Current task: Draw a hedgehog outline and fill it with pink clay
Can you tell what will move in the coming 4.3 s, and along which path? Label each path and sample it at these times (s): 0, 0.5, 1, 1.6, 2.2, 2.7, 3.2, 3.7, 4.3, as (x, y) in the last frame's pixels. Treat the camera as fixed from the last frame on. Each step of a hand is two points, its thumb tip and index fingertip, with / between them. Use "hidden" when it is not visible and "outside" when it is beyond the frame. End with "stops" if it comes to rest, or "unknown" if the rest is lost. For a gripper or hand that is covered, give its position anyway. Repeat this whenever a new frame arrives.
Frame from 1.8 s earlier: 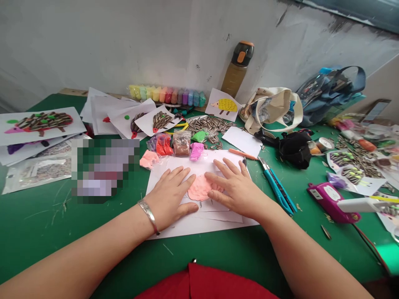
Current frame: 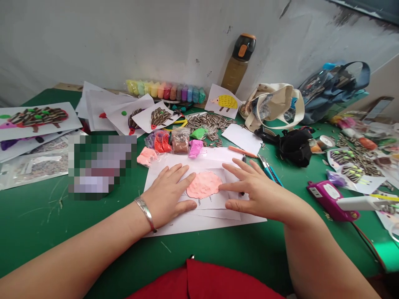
right hand: (226, 206)/(219, 189) (226, 201)/(218, 188) (217, 192)/(212, 164) (221, 183)/(218, 161) (219, 181)/(216, 163) (219, 185)/(214, 166) (218, 185)/(214, 167) stops

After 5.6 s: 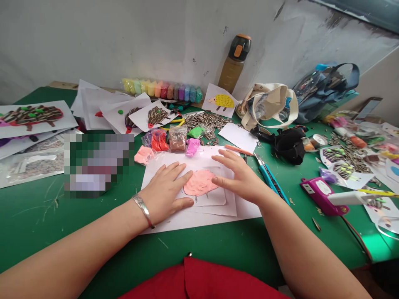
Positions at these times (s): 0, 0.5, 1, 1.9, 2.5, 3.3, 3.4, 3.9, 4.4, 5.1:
right hand: (211, 180)/(211, 159) (206, 176)/(209, 157) (212, 180)/(207, 168) (209, 194)/(205, 176) (201, 195)/(198, 175) (201, 193)/(200, 172) (199, 192)/(198, 168) (208, 184)/(207, 168) (205, 187)/(203, 172) (201, 189)/(199, 171)

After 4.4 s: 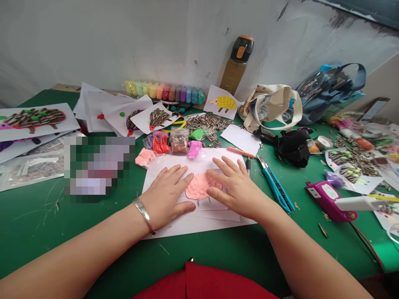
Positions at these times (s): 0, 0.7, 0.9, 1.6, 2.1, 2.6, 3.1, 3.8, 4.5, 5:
right hand: (208, 191)/(205, 175) (203, 193)/(201, 174) (206, 192)/(203, 175) (209, 194)/(210, 177) (208, 193)/(206, 176) (208, 191)/(206, 174) (209, 202)/(203, 184) (216, 206)/(208, 189) (215, 210)/(207, 193) (209, 215)/(206, 195)

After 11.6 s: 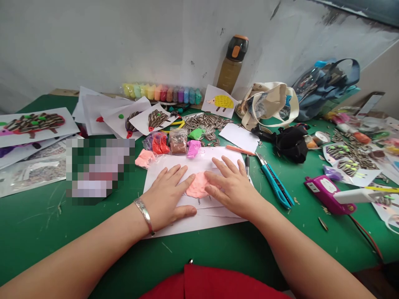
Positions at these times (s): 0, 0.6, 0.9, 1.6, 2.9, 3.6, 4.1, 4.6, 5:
right hand: (207, 187)/(205, 175) (211, 183)/(207, 169) (211, 185)/(208, 172) (215, 216)/(206, 191) (218, 202)/(212, 181) (217, 196)/(212, 178) (216, 196)/(211, 176) (216, 193)/(211, 172) (215, 194)/(210, 172)

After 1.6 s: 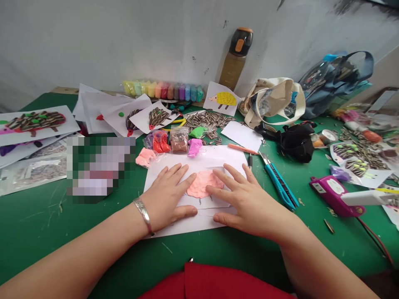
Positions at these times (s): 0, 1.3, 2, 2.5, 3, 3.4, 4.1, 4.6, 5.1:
right hand: (217, 217)/(207, 191) (219, 203)/(213, 181) (218, 196)/(213, 178) (218, 196)/(212, 176) (217, 193)/(213, 172) (217, 194)/(212, 171) (216, 204)/(209, 180) (215, 210)/(207, 190) (210, 212)/(202, 190)

